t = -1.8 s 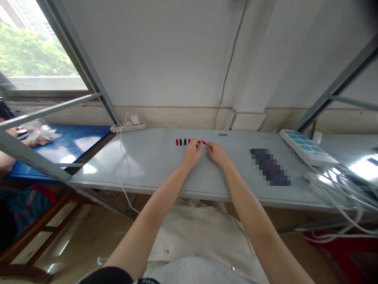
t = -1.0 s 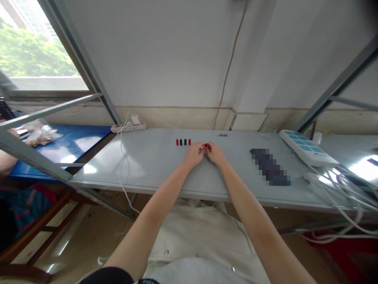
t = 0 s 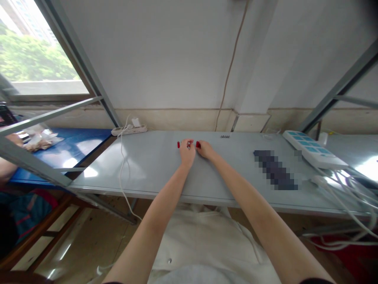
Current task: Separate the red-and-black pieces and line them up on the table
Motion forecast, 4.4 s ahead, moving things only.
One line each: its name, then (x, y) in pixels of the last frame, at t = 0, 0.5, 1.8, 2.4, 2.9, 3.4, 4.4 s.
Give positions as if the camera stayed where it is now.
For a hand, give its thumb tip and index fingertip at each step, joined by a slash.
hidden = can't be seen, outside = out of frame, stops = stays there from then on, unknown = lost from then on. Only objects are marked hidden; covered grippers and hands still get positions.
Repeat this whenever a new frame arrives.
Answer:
small red piece: (197, 144) (196, 144) (196, 144) (200, 145) (204, 146) (210, 147) (204, 149)
left hand: (190, 144)/(193, 141) (190, 144)/(192, 142) (202, 151)/(203, 153) (201, 150)/(197, 138) (201, 146)/(202, 144) (206, 147)/(206, 146) (204, 143)/(203, 147)
right hand: (196, 148)/(197, 148) (199, 151)/(198, 148) (209, 149)/(207, 151) (209, 149)/(206, 151) (211, 145)/(211, 150) unknown

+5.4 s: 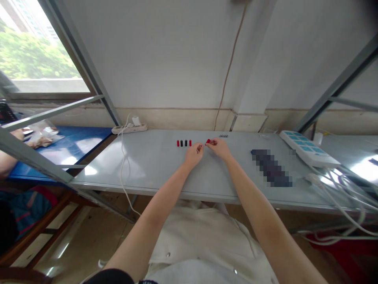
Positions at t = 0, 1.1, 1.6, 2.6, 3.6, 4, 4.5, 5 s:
small red piece: (190, 143) (190, 143) (190, 143) hidden (205, 145) (205, 145) (204, 145) (199, 143)
left hand: (203, 147)/(204, 148) (206, 149)/(207, 151) (205, 150)/(205, 148) (195, 148)/(190, 137) (202, 145)/(204, 144) (203, 144)/(203, 145) (201, 142)/(203, 147) (196, 140)/(199, 144)
right hand: (207, 145)/(209, 146) (212, 139)/(213, 140) (214, 140)/(213, 141) (206, 144)/(205, 145) (209, 140)/(210, 150) (209, 141)/(211, 150) (211, 139)/(210, 151) (215, 137)/(213, 149)

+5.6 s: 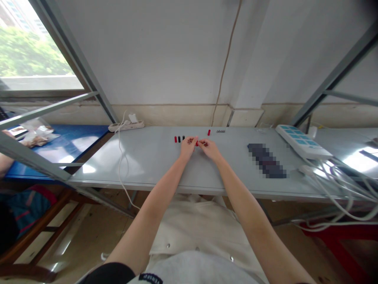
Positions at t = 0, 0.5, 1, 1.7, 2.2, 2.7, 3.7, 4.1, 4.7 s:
small red piece: (197, 143) (199, 143) (210, 138) (209, 134) stops
small black piece: (184, 138) (184, 138) (184, 138) (184, 138) (184, 138) (184, 138) (194, 139) (199, 139) (201, 139)
left hand: (198, 136)/(197, 141) (198, 136)/(198, 142) (201, 146)/(201, 149) (203, 148)/(203, 151) (203, 148)/(203, 151) (203, 148)/(203, 151) (188, 141)/(185, 134) (195, 139)/(198, 137) (199, 140)/(200, 138)
right hand: (198, 143)/(198, 145) (197, 146)/(199, 148) (209, 141)/(210, 141) (209, 136)/(209, 137) (208, 137)/(210, 137) (213, 137)/(212, 137) (211, 138)/(212, 137) (206, 135)/(205, 142) (207, 135)/(206, 145)

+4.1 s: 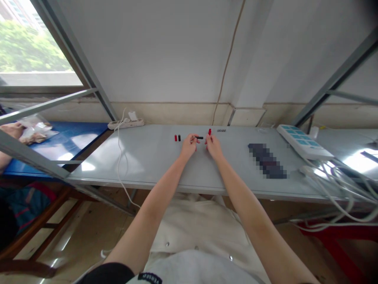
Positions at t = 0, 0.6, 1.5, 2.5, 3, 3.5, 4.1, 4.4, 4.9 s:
small black piece: (200, 138) (202, 138) (201, 140) (199, 139) (196, 137) (202, 140) (198, 140) (200, 143) (213, 140)
left hand: (196, 139)/(198, 136) (200, 139)/(200, 137) (197, 139)/(199, 144) (195, 136)/(195, 145) (192, 134)/(195, 140) (198, 135)/(197, 141) (198, 135)/(199, 142) (198, 136)/(199, 141) (201, 141)/(202, 145)
right hand: (207, 135)/(206, 141) (208, 134)/(207, 145) (206, 134)/(205, 145) (205, 135)/(205, 143) (205, 136)/(204, 141) (205, 135)/(204, 138) (198, 144)/(199, 144) (198, 146)/(199, 146) (211, 143)/(212, 143)

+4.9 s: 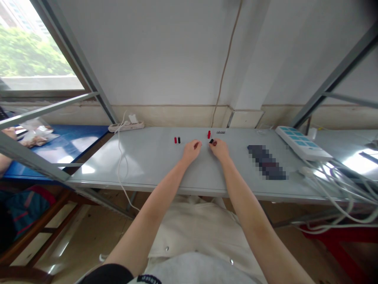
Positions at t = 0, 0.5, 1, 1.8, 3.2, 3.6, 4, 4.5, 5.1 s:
small black piece: (179, 140) (179, 140) (179, 140) (179, 140) hidden (201, 141) (202, 141) (202, 141) (197, 140)
left hand: (201, 142)/(202, 147) (201, 144)/(202, 149) (202, 144)/(202, 150) (203, 145)/(202, 150) (187, 141)/(187, 139) (200, 140)/(199, 141) (201, 141)/(200, 140) (199, 138)/(199, 145) (194, 136)/(196, 145)
right hand: (210, 144)/(211, 144) (212, 141)/(212, 142) (209, 140)/(210, 140) (214, 141)/(213, 140) (205, 143)/(204, 145) (205, 139)/(203, 145) (207, 137)/(206, 146) (206, 137)/(206, 146) (205, 138)/(202, 144)

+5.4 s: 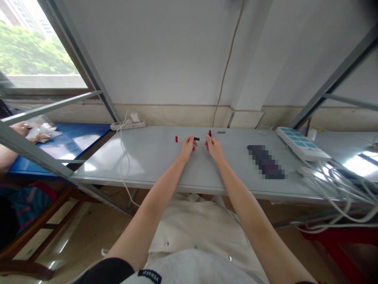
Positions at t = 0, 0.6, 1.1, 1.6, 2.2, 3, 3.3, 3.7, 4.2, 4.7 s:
small black piece: (197, 139) (194, 137) (199, 142) (199, 142) (212, 141) (209, 139) stops
left hand: (194, 135)/(197, 141) (190, 133)/(193, 139) (199, 137)/(200, 141) (199, 137)/(201, 140) (200, 145)/(202, 145) (202, 146)/(203, 147) (202, 146)/(204, 147) (198, 139)/(201, 141) (171, 134)/(170, 133) (182, 135)/(178, 134)
right hand: (208, 136)/(206, 145) (205, 137)/(204, 146) (200, 141)/(200, 143) (198, 146)/(200, 147) (211, 144)/(212, 144) (209, 142)/(210, 142) (213, 143)/(213, 142) (213, 141)/(213, 143) (214, 143)/(215, 145) (208, 141)/(209, 146)

